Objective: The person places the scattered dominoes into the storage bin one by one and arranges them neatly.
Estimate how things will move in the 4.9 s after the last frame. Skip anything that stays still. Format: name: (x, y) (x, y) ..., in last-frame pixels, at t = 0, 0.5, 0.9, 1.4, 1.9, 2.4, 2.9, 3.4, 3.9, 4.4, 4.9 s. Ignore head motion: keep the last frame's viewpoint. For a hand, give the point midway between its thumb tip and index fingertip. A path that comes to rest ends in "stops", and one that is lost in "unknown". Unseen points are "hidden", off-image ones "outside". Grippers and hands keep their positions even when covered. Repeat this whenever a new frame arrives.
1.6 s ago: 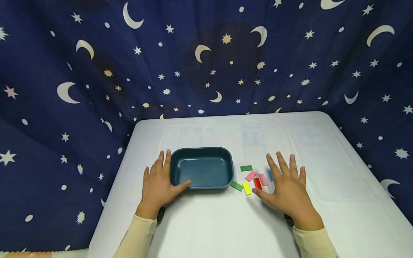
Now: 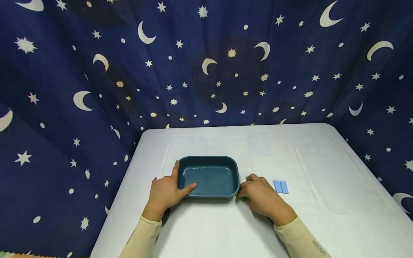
light green domino: (243, 199) (243, 199) (243, 199) (243, 199) (243, 199) (244, 195) (245, 193) (243, 192) (242, 190) (244, 186) (245, 172)
right hand: (249, 201) (250, 200) (249, 200) (250, 199) (248, 199) (249, 200) (250, 197) (248, 194) (248, 193) (252, 190) (252, 175)

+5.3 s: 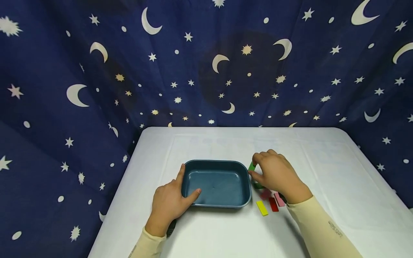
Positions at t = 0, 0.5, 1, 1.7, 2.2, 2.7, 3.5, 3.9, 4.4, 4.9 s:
light green domino: (252, 167) (218, 164) (195, 170) (189, 180) stops
right hand: (259, 171) (226, 169) (203, 174) (194, 179) (194, 180) (193, 179) (208, 174) (241, 162) (265, 172) (265, 179)

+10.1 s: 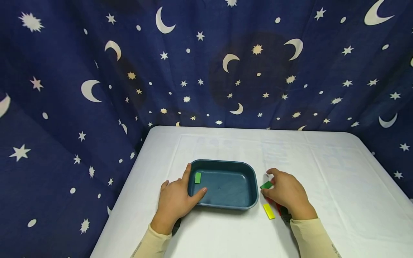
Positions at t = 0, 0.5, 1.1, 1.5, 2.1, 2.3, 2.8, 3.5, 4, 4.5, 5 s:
dark green domino: (267, 185) (264, 173) (256, 162) (239, 155) (210, 164) (205, 167) (200, 173) (202, 177) stops
right hand: (272, 183) (271, 171) (263, 160) (245, 154) (215, 164) (210, 167) (206, 172) (209, 179) stops

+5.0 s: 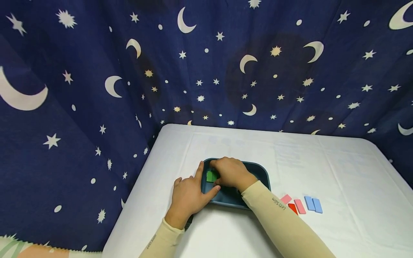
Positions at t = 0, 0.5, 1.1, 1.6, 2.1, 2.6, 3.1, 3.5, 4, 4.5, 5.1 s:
right hand: (220, 179) (223, 174) (254, 166) (289, 176) (317, 190) (316, 201) (314, 200) (311, 199) (308, 199) stops

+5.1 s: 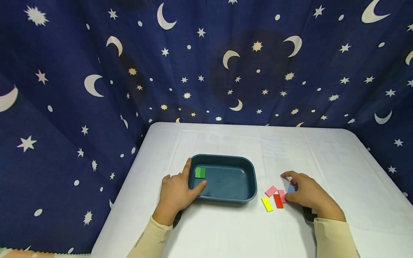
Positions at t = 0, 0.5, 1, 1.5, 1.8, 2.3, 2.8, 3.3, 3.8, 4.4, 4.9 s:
light blue domino: (292, 189) (291, 189) (290, 188) (286, 177) (279, 168) (263, 160) (239, 157) (218, 160) (210, 167) (207, 173) (207, 175)
right hand: (290, 188) (292, 189) (292, 188) (288, 175) (281, 167) (266, 158) (242, 157) (222, 159) (212, 168) (211, 173) (211, 175)

